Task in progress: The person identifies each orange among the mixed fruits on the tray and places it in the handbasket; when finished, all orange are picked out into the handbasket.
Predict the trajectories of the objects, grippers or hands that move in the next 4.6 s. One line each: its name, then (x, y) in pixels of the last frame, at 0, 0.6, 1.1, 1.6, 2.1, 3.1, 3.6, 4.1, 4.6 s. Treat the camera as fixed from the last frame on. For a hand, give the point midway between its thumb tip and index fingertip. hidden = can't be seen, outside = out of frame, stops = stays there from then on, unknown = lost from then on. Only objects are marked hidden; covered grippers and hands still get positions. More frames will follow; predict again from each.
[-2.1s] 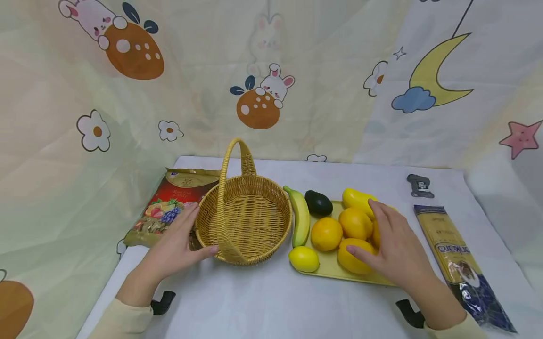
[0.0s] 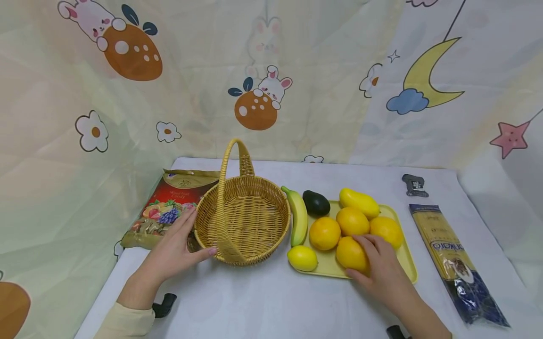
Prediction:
orange: (352, 254) (354, 258) (357, 256) (359, 251) (359, 243) (346, 229) (343, 221) (330, 213) (316, 205)
right hand: (352, 255) (352, 258) (354, 254) (356, 249) (357, 241) (345, 227) (342, 220) (330, 214) (316, 205)

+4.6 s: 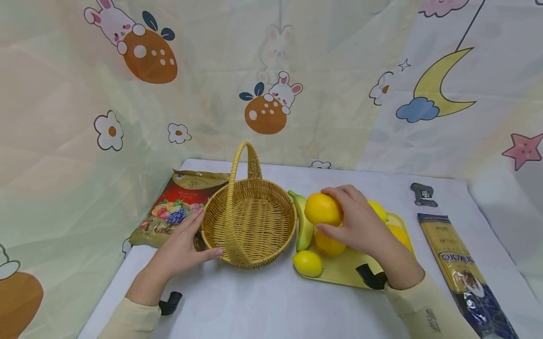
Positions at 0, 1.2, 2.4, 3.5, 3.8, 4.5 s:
orange: (323, 210) (287, 195) (252, 198) (233, 206) (231, 212) (226, 215)
right hand: (323, 210) (285, 196) (250, 199) (233, 209) (232, 214) (224, 216)

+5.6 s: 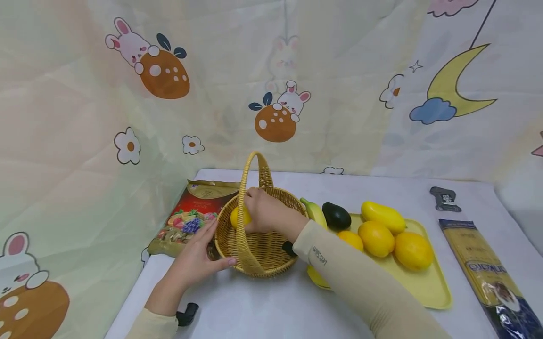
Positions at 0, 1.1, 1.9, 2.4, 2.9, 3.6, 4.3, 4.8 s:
right hand: (245, 219) (305, 193) (359, 201) (384, 212) (399, 227) (407, 241) (408, 246) (411, 245)

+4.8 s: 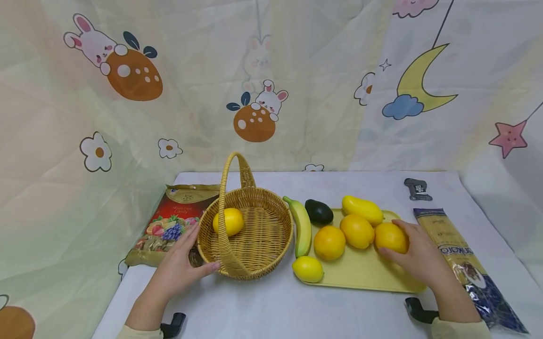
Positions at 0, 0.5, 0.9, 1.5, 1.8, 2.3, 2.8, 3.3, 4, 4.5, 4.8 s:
orange: (391, 240) (393, 242) (395, 242) (398, 236) (397, 232) (389, 222) (374, 211) (323, 194) (256, 197) (249, 208) (251, 211)
right hand: (389, 235) (392, 237) (395, 237) (397, 231) (395, 227) (387, 219) (372, 208) (322, 192) (253, 198) (247, 207) (248, 209)

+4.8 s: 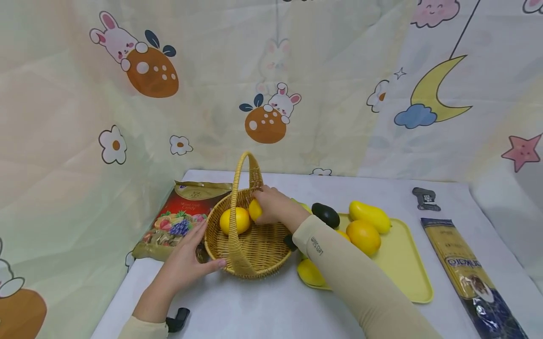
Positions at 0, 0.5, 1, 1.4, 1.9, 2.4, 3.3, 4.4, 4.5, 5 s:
right hand: (255, 209) (255, 210) (255, 210) (265, 197) (311, 190) (354, 205) (362, 234) (364, 236) (365, 236) (365, 231)

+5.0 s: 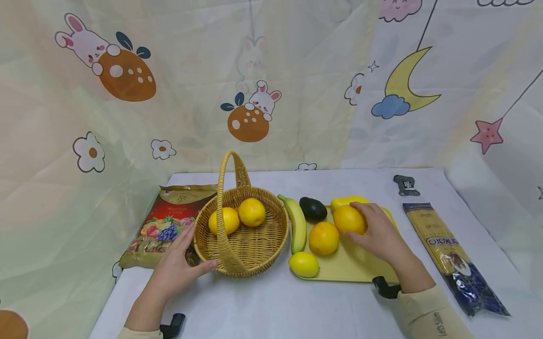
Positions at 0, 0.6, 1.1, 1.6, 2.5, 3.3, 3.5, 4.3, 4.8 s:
orange: (350, 220) (336, 201) (306, 191) (265, 199) (223, 234) (220, 250) (221, 250) (233, 245) (233, 245)
right hand: (352, 219) (339, 200) (307, 190) (264, 199) (222, 235) (217, 252) (218, 253) (236, 223) (297, 194)

